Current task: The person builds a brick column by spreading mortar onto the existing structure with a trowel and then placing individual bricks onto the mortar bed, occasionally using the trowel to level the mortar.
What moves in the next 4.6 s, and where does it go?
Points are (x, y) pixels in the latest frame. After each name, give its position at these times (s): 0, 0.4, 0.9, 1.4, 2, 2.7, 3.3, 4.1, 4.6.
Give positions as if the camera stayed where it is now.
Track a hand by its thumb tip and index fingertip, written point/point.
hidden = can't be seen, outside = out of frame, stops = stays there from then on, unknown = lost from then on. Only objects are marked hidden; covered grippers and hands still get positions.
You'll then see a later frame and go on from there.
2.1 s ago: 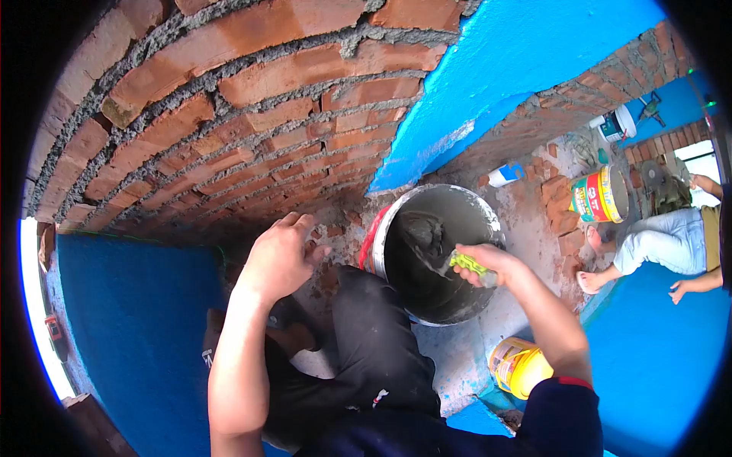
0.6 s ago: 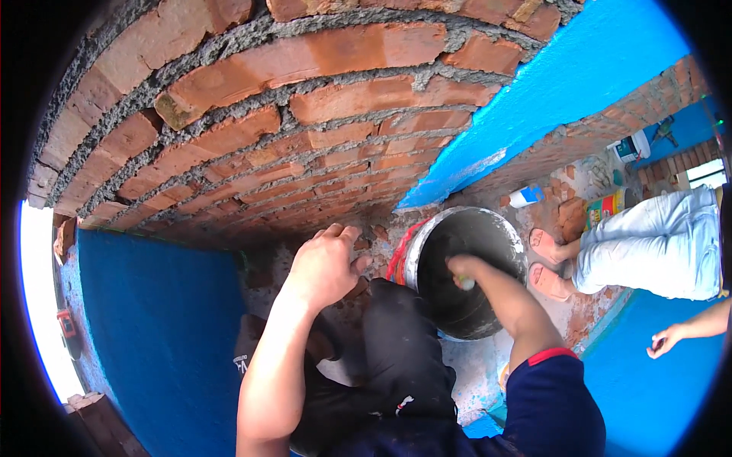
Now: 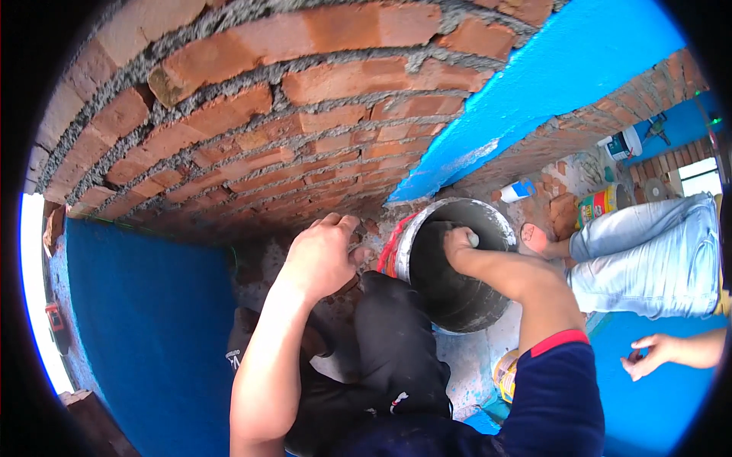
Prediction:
trowel with yellow-green handle: (451, 234) (460, 284) (435, 290) (460, 262) (454, 271) (449, 276) (452, 273) (436, 264) (461, 271)
left hand: (362, 251)/(349, 224) (364, 254)/(354, 224) (364, 264)/(355, 234) (352, 263)/(344, 233) (365, 258)/(354, 230) (361, 260)/(351, 230) (359, 258)/(351, 230) (359, 258)/(349, 229) (364, 262)/(355, 231)
right hand: (455, 249)/(455, 244) (471, 302)/(475, 302) (421, 290)/(426, 292) (473, 252)/(468, 265) (445, 278)/(454, 291) (448, 287)/(451, 292) (441, 279)/(452, 286) (431, 277)/(432, 273) (473, 285)/(470, 278)

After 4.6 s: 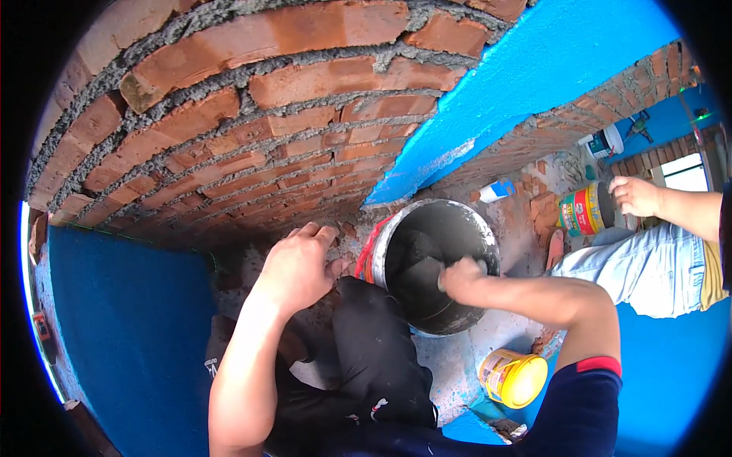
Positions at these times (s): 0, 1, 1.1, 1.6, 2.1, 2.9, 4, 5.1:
trowel with yellow-green handle: (441, 273) (439, 246) (442, 248) (428, 305) (416, 252) (435, 277) (430, 276) (440, 240)
left hand: (340, 266)/(330, 235) (353, 263)/(348, 235) (350, 264)/(346, 235) (344, 265)/(337, 237) (347, 268)/(338, 240) (330, 269)/(320, 244) (333, 264)/(320, 237) (347, 263)/(336, 232)
right hand: (454, 287)/(451, 280) (438, 260)/(439, 256) (444, 266)/(443, 262) (425, 314)/(429, 315) (419, 240)/(420, 245) (420, 276)/(432, 288) (417, 273)/(429, 291) (444, 264)/(446, 260)

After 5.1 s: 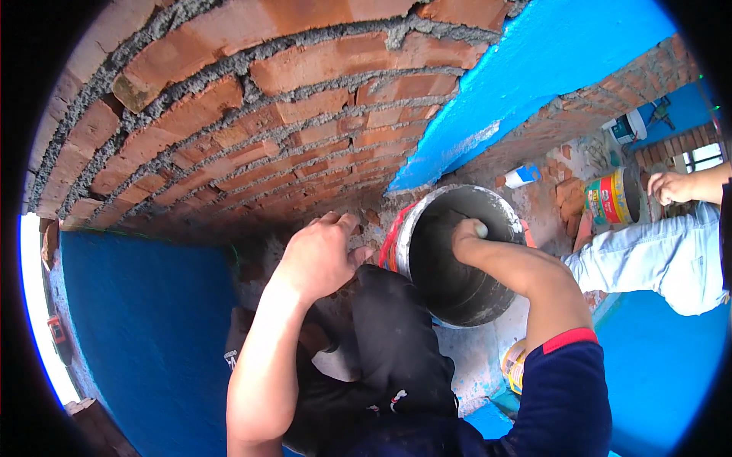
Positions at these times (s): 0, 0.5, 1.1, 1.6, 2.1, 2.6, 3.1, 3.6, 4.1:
trowel with yellow-green handle: (462, 225) (459, 272) (433, 262) (473, 249) (472, 268) (470, 261) (461, 238) (441, 282) (470, 247)
left hand: (365, 254)/(353, 222) (361, 257)/(347, 226) (366, 260)/(355, 234) (356, 258)/(343, 231) (348, 253)/(336, 224) (347, 253)/(336, 223) (344, 248)/(333, 219) (355, 257)/(342, 225) (347, 258)/(334, 227)
right hand: (467, 250)/(468, 246) (471, 281)/(467, 278) (419, 262)/(425, 263) (476, 235)/(482, 253) (462, 269)/(480, 278) (462, 266)/(480, 275) (470, 259)/(470, 256) (435, 291)/(442, 294) (476, 235)/(481, 251)

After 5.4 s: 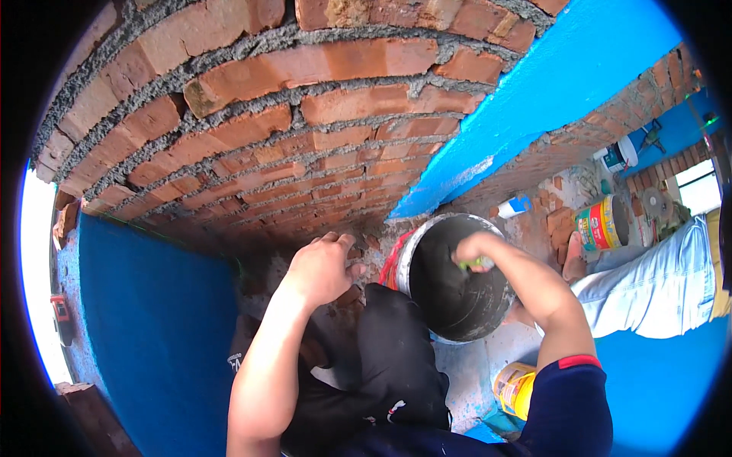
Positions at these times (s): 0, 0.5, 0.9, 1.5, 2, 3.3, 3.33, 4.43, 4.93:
trowel with yellow-green handle: (463, 264) (467, 266) (463, 283) (458, 288) (438, 286) (443, 312) (440, 312) (468, 279) (441, 264)
right hand: (456, 265)/(468, 272) (459, 266)/(470, 271) (455, 283)/(468, 290) (461, 294)/(467, 287) (443, 295)/(448, 289) (451, 314)/(451, 310) (448, 315)/(448, 313) (471, 290)/(474, 300) (450, 283)/(450, 285)

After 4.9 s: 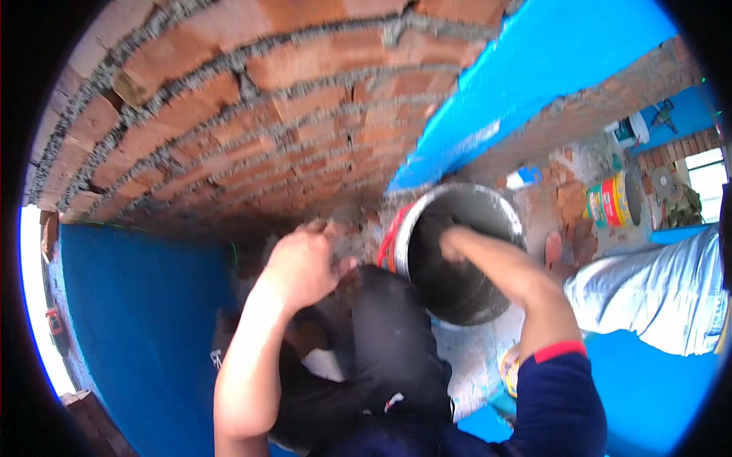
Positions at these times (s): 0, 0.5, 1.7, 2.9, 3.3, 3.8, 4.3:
trowel with yellow-green handle: (444, 236) (437, 279) (459, 230) (472, 259) (456, 270) (453, 260) (443, 255)
right hand: (453, 256)/(454, 259) (437, 286)/(438, 281) (466, 249)/(463, 240) (472, 251)/(479, 265) (448, 266)/(460, 284) (441, 256)/(451, 275) (450, 261)/(453, 255)

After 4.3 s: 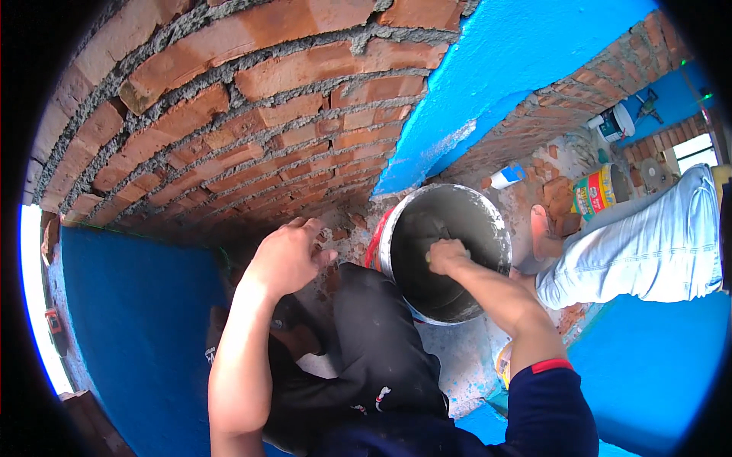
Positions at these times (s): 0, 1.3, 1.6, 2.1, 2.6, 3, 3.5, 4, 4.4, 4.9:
trowel with yellow-green handle: (431, 255) (501, 277) (647, 215) hidden hidden hidden hidden hidden hidden (566, 309)
left hand: (330, 254)/(319, 226) (310, 294)/(307, 288) (391, 339)/(395, 328) unknown
right hand: (438, 260)/(441, 254) (530, 326)/(533, 308) (686, 349)/(674, 333) unknown

